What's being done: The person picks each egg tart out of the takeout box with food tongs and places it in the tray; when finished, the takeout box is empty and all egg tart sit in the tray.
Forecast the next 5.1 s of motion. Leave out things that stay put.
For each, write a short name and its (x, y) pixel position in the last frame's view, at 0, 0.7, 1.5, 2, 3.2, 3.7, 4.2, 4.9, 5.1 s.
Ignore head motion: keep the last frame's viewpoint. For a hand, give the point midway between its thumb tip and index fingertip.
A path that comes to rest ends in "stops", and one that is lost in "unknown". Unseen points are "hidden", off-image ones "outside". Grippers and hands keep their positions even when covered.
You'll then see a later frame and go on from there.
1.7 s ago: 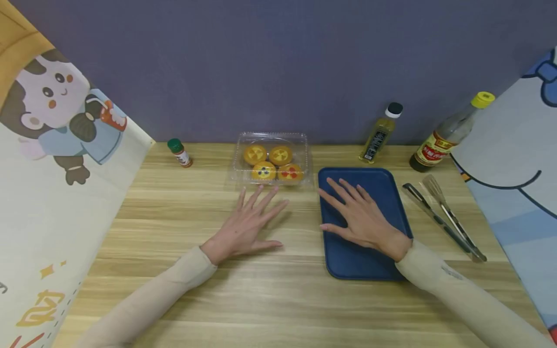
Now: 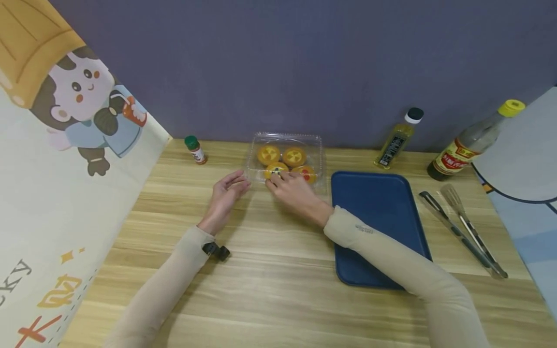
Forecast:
clear plastic takeout box: (285, 161) (285, 161) (284, 162) (284, 161) (282, 163) (282, 172) (282, 184) (281, 189) (280, 192)
egg tart with blueberries: (276, 171) (276, 171) (276, 171) (276, 171) (275, 179) (272, 196) (268, 219) (266, 228) (266, 228)
egg tart with yellow fruit: (268, 155) (268, 155) (268, 155) (268, 155) (264, 162) (264, 175) (261, 194) (257, 202) (257, 202)
egg tart with yellow fruit: (294, 157) (294, 157) (294, 157) (294, 157) (291, 162) (290, 178) (289, 199) (287, 206) (287, 206)
egg tart with red fruit: (304, 175) (304, 175) (304, 175) (304, 175) (302, 179) (300, 199) (297, 223) (296, 232) (296, 232)
left hand: (246, 177) (246, 178) (247, 179) (245, 178) (244, 168) (240, 181) (235, 201) (233, 208) (233, 208)
right hand: (275, 182) (273, 183) (273, 182) (274, 176) (318, 151) (328, 140) (332, 141) (326, 157) (325, 161)

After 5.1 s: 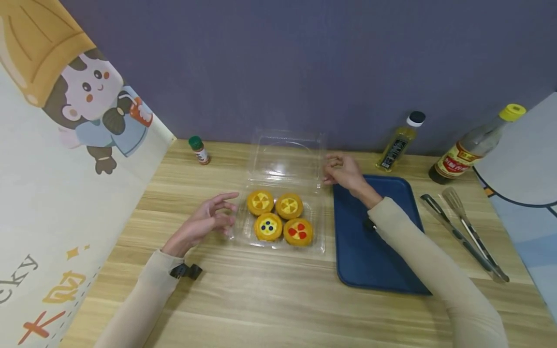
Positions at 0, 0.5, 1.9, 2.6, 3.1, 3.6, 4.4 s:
metal food tongs: (468, 236) (468, 236) (468, 236) (462, 231) (460, 231) (457, 224) (415, 209)
right hand: (328, 162) (327, 167) (446, 203) (460, 218) (459, 216) (457, 213) (404, 201)

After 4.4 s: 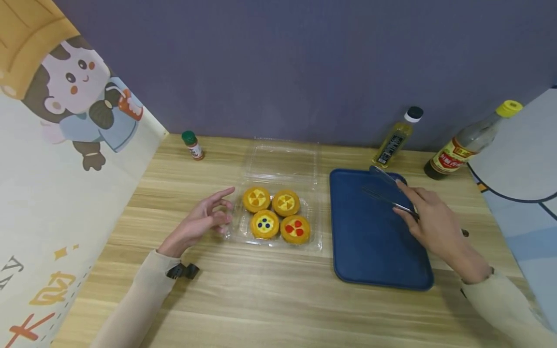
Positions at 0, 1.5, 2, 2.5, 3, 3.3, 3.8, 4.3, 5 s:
metal food tongs: (413, 206) (301, 190) (289, 186) (282, 186) (284, 187) (285, 188) (286, 187) (295, 186) (350, 168)
egg tart with blueberries: (265, 225) (265, 225) (265, 225) (264, 225) (264, 225) (264, 225) (265, 223) (267, 218) (306, 188)
right hand: (402, 198) (292, 203) (279, 200) (275, 204) (277, 203) (277, 203) (279, 203) (288, 196) (337, 173)

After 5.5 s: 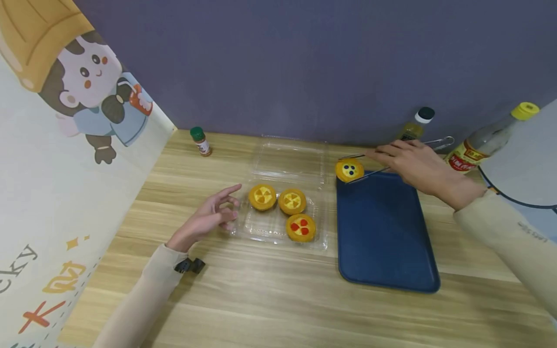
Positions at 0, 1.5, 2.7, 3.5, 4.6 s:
metal food tongs: (397, 159) (393, 166) (399, 167) (368, 170) (294, 180)
right hand: (381, 162) (377, 172) (383, 172) (356, 173) (287, 182)

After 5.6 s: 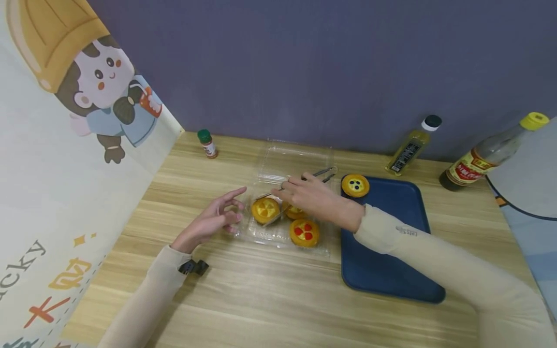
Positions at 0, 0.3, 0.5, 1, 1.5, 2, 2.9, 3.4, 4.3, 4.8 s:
metal food tongs: (298, 190) (298, 191) (297, 192) (295, 195) (297, 199) (300, 199) (338, 191) (379, 180) (455, 192) (456, 194)
egg tart with yellow fruit: (265, 210) (265, 212) (264, 211) (263, 215) (262, 218) (266, 218) (293, 199) (329, 183) (402, 186) (403, 188)
right hand: (288, 196) (290, 197) (288, 196) (283, 203) (283, 206) (289, 205) (324, 193) (362, 181) (436, 191) (438, 192)

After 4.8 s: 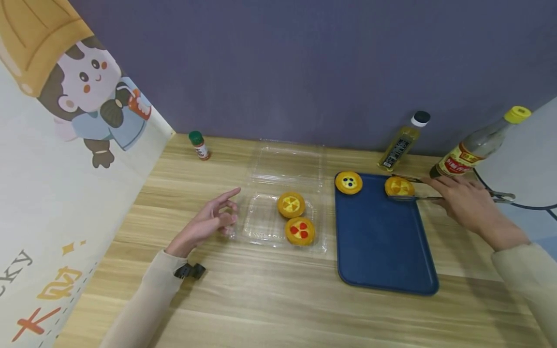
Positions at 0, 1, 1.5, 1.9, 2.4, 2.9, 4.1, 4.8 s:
metal food tongs: (451, 192) (449, 193) (450, 193) (432, 190) (381, 187) (347, 190) (329, 189) (325, 189)
right hand: (433, 191) (431, 190) (430, 191) (412, 190) (365, 189) (334, 195) (318, 193) (311, 197)

